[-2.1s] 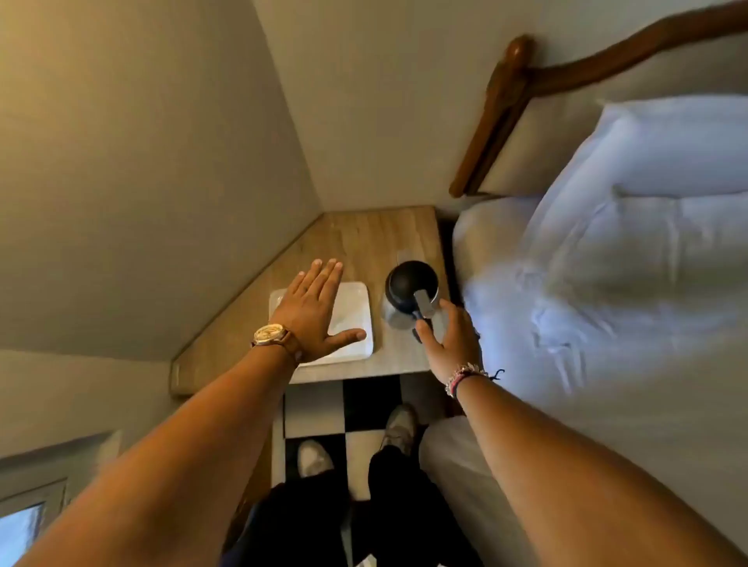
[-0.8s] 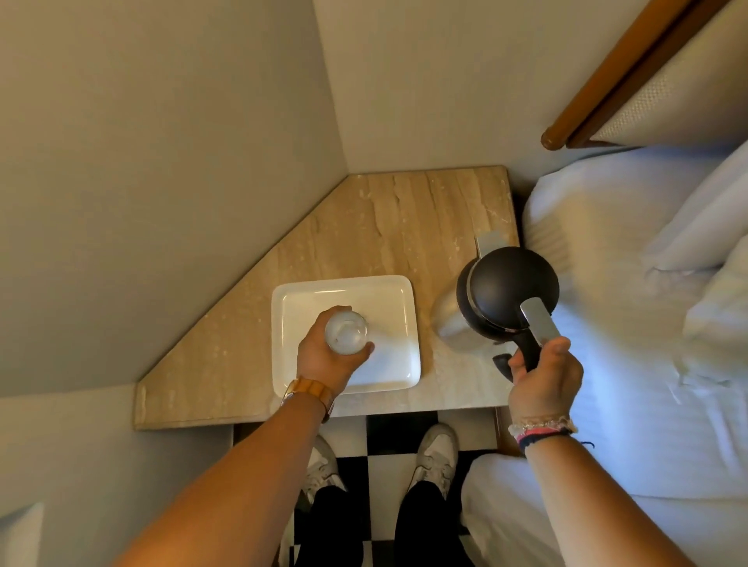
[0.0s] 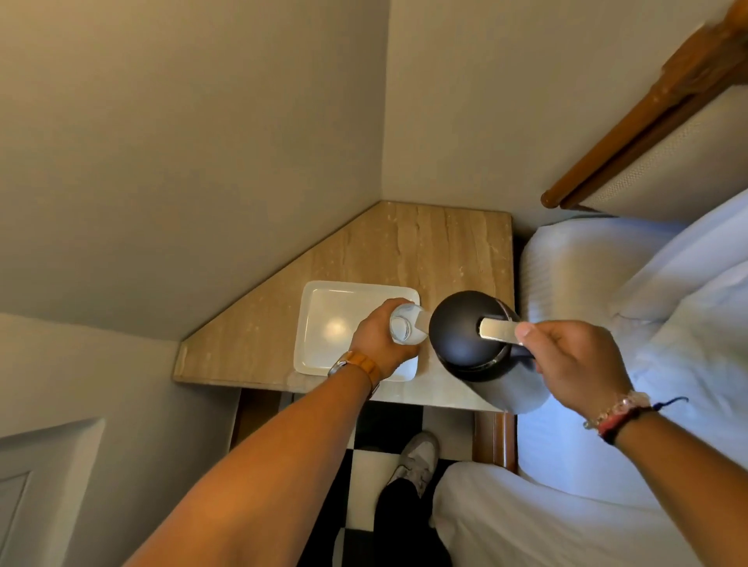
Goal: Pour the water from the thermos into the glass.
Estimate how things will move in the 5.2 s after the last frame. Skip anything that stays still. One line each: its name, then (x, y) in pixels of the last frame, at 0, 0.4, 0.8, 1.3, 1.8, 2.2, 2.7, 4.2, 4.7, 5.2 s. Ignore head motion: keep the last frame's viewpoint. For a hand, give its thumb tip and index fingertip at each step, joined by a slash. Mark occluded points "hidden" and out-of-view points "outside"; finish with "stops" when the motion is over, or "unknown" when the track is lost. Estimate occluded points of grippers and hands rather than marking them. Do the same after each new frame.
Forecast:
small clear drinking glass: (407, 324) (405, 320) (403, 316) (402, 312) (402, 314) (403, 312) (397, 309) stops
steel thermos with black lid: (489, 348) (492, 339) (496, 324) (499, 317) (497, 313) (499, 300) (494, 300) (504, 285) stops
left hand: (428, 338)/(413, 302) (426, 335)/(410, 299) (422, 334)/(405, 295) (424, 329)/(407, 288) (422, 331)/(406, 293) (423, 327)/(406, 291) (420, 323)/(401, 286) stops
right hand: (525, 322)/(523, 361) (492, 292)/(527, 331) (469, 268)/(528, 293) (454, 260)/(511, 281) (437, 259)/(497, 272) (426, 244)/(481, 254) (422, 239)/(479, 252) (417, 221)/(482, 241) (416, 220)/(478, 240) (411, 218)/(474, 240)

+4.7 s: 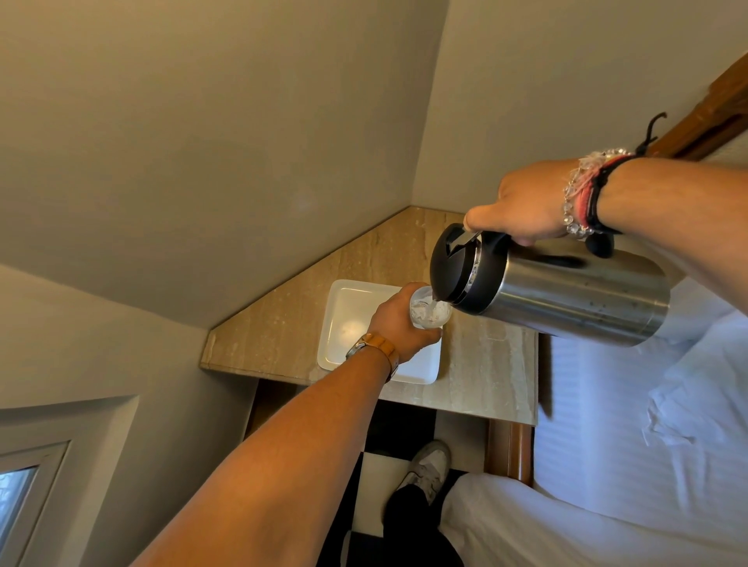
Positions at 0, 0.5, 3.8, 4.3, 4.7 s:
steel thermos with black lid: (549, 285) (546, 282) (552, 295) (532, 302) (519, 312)
right hand: (462, 221)/(525, 243) (457, 219)/(521, 243) (456, 229)/(515, 257) (453, 222)/(531, 261) (476, 233)/(539, 286)

